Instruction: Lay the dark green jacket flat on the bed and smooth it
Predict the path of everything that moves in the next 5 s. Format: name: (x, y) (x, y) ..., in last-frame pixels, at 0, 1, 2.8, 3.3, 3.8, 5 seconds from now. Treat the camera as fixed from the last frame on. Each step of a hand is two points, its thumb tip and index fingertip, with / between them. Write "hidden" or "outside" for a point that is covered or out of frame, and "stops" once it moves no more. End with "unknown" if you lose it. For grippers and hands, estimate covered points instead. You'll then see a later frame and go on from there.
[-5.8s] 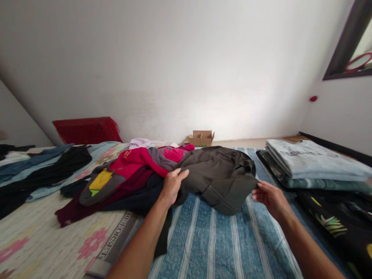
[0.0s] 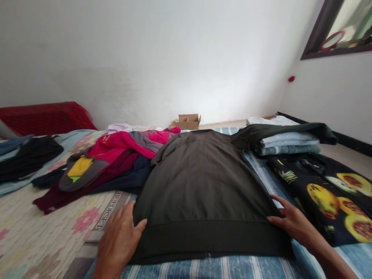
dark green jacket: (206, 180) (205, 178) (205, 181) (206, 182) (204, 179) (202, 169)
right hand: (269, 215)/(269, 196) (234, 246)/(233, 258) unknown

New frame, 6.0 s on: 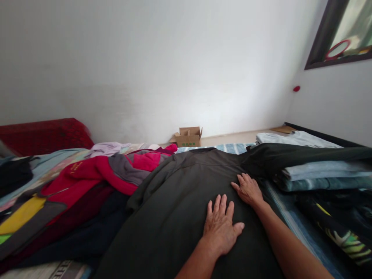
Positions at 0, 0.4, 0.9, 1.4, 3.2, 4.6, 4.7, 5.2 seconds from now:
dark green jacket: (198, 211) (208, 213) (204, 212) (203, 211) (202, 205) (206, 206) stops

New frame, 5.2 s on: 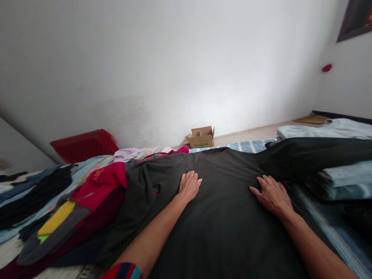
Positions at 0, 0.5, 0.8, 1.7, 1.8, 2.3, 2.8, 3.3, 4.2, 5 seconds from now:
dark green jacket: (220, 211) (220, 210) (220, 210) (220, 210) (220, 210) (220, 210) (215, 216) (221, 222) (230, 228) (224, 233)
left hand: (201, 180)/(198, 177) (191, 172)/(195, 172) (191, 170)/(195, 170) (189, 170)/(194, 167) (189, 170)/(194, 166) (189, 167)/(190, 165) (177, 148)/(176, 150) (184, 160)/(187, 150) (198, 226)/(194, 209) (177, 259)/(171, 234)

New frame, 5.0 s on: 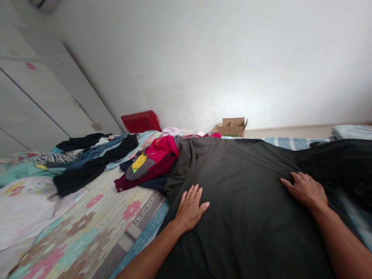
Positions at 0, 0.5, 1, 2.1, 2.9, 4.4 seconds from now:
dark green jacket: (244, 201) (246, 202) (246, 202) (243, 216) (238, 213) (241, 226)
left hand: (207, 203)/(203, 189) (191, 215)/(191, 199) (169, 242)/(164, 223) outside outside outside
right hand: (283, 178)/(291, 175) (285, 178)/(293, 176) (287, 179)/(296, 177) outside outside outside

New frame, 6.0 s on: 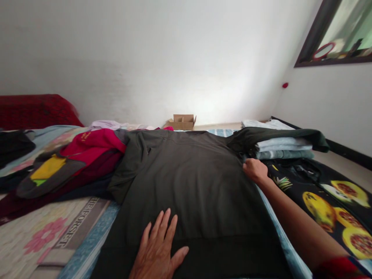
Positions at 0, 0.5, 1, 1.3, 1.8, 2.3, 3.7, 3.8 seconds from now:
right hand: (245, 164)/(246, 168) (238, 161)/(241, 158) (241, 162)/(244, 161) (242, 166)/(246, 166) (242, 166)/(244, 165) (251, 176)/(245, 174) (238, 207)/(243, 191) (239, 207)/(244, 192)

